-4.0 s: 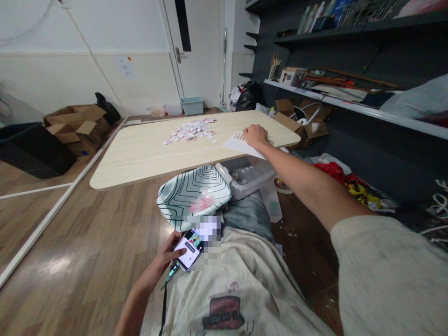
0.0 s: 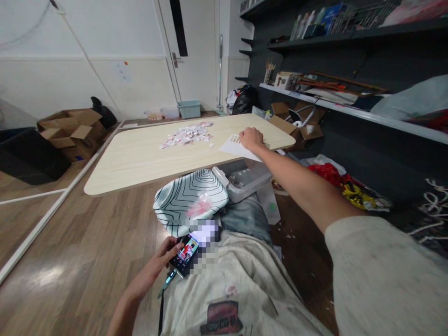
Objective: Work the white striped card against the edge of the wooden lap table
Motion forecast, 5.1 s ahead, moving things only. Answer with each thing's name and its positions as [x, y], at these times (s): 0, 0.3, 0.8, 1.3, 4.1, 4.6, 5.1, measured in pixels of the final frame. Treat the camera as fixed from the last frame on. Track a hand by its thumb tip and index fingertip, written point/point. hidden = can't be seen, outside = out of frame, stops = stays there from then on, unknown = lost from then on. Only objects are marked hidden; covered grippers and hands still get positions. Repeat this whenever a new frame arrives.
white striped card: [234, 147] [234, 146] [227, 136] [229, 136] [243, 143] stops
right hand: [242, 132]/[244, 134] [242, 129]/[242, 132] [228, 115]/[230, 122] [229, 112]/[231, 119] [250, 129]/[251, 132] stops

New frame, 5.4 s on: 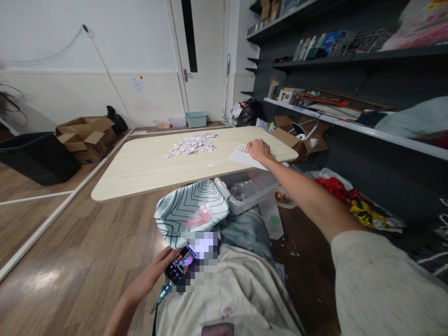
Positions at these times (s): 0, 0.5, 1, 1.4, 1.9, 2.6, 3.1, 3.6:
white striped card: [244, 156] [243, 156] [239, 155] [227, 156] [229, 156] [244, 153] [246, 156] [243, 165]
left hand: [174, 257]/[182, 257] [186, 252]/[183, 260] unknown
right hand: [250, 143]/[251, 146] [249, 143]/[249, 146] [246, 139]/[246, 144] [229, 134]/[231, 140] [229, 133]/[232, 139] [240, 133]/[246, 137] [243, 137]/[245, 143] [232, 147]/[235, 154]

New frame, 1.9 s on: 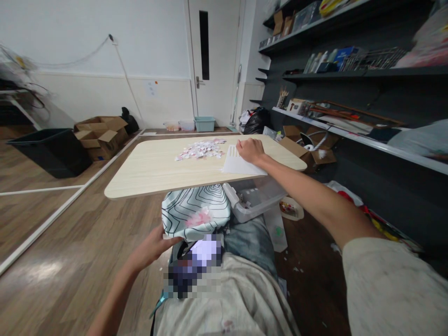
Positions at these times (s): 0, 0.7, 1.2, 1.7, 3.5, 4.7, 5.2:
white striped card: [237, 162] [251, 161] [253, 164] [249, 173] [264, 167] [261, 165] [255, 164]
left hand: [186, 232]/[184, 222] [121, 165]/[121, 175] [138, 173]/[134, 169] [137, 172]/[133, 169] unknown
right hand: [238, 141]/[241, 147] [249, 141]/[254, 145] [252, 145]/[253, 151] [240, 154]/[242, 161] [264, 152]/[268, 155] [263, 152]/[265, 155] [259, 151]/[260, 154]

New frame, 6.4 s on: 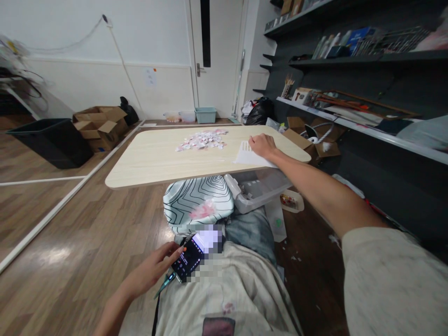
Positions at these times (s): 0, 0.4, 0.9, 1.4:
white striped card: [249, 155] [261, 158] stops
left hand: [185, 246]/[185, 258] [184, 244]/[184, 256] [183, 244]/[182, 257] [176, 261]/[181, 256]
right hand: [249, 137]/[252, 142] [255, 140]/[259, 147] [263, 143]/[268, 147] [263, 143]/[267, 147]

